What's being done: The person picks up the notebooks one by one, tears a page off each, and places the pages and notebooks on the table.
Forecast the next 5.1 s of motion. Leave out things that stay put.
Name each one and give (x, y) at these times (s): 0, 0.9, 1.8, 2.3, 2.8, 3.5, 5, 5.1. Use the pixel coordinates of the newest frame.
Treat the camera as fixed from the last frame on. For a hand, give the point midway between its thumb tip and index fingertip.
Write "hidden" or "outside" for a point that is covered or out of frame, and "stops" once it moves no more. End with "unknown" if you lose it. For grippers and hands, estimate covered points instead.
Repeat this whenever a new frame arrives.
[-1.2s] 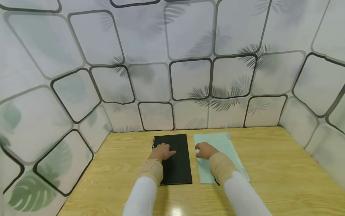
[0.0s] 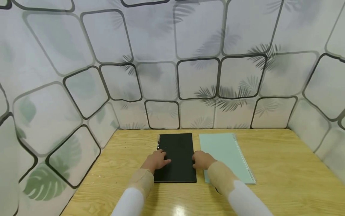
black spiral notebook: (176, 158) (176, 158) (175, 153) (175, 154) (175, 154) (160, 153) (154, 157) (155, 157)
left hand: (168, 158) (173, 175) (171, 172) (173, 169) (172, 167) (148, 155) (132, 160) (145, 156)
right hand: (194, 164) (194, 170) (196, 176) (188, 175) (187, 176) stops

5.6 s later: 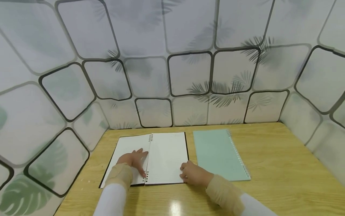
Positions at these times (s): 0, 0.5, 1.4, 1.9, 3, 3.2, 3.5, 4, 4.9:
left hand: (148, 162) (145, 150) unknown
right hand: (182, 179) (182, 179) (184, 155) (181, 143) (181, 135) (180, 132) (179, 131) (167, 147) (161, 168)

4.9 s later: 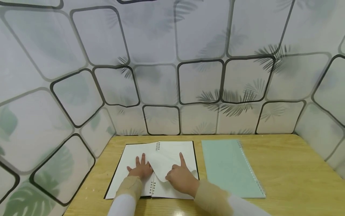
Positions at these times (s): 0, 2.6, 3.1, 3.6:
white notebook page: (170, 170) hidden hidden (179, 209)

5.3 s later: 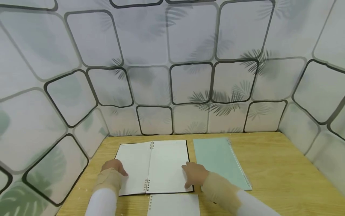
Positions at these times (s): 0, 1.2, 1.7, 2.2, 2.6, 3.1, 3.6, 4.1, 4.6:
black spiral notebook: (150, 167) (150, 167) (150, 167) (150, 164) (167, 163) stops
left hand: (125, 172) (121, 176) (117, 173) (125, 148) (168, 141) (185, 154) (188, 163) (200, 167) (204, 162)
right hand: (184, 178) (184, 179) (184, 179) (185, 179) (185, 181) (187, 180) (196, 175) (215, 174) (226, 175)

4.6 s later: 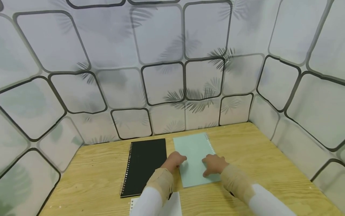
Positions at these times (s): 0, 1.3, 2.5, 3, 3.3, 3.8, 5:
mint green spiral notebook: (197, 158) (200, 159) (202, 156) (202, 157) (203, 157) (202, 156) (212, 155)
left hand: (183, 159) (178, 167) (180, 168) (179, 169) (179, 168) (180, 164) (189, 168)
right hand: (204, 169) (186, 181) (189, 177) (187, 179) (185, 176) (186, 173) (231, 142)

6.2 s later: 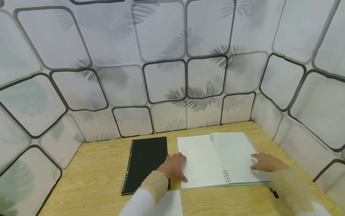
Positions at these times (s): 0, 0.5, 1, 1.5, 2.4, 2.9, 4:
left hand: (187, 169) (187, 169) (186, 169) (185, 160) (184, 153) (182, 148) (184, 145)
right hand: (251, 163) (226, 159) (226, 158) (227, 160) (227, 158) (226, 158) (218, 155)

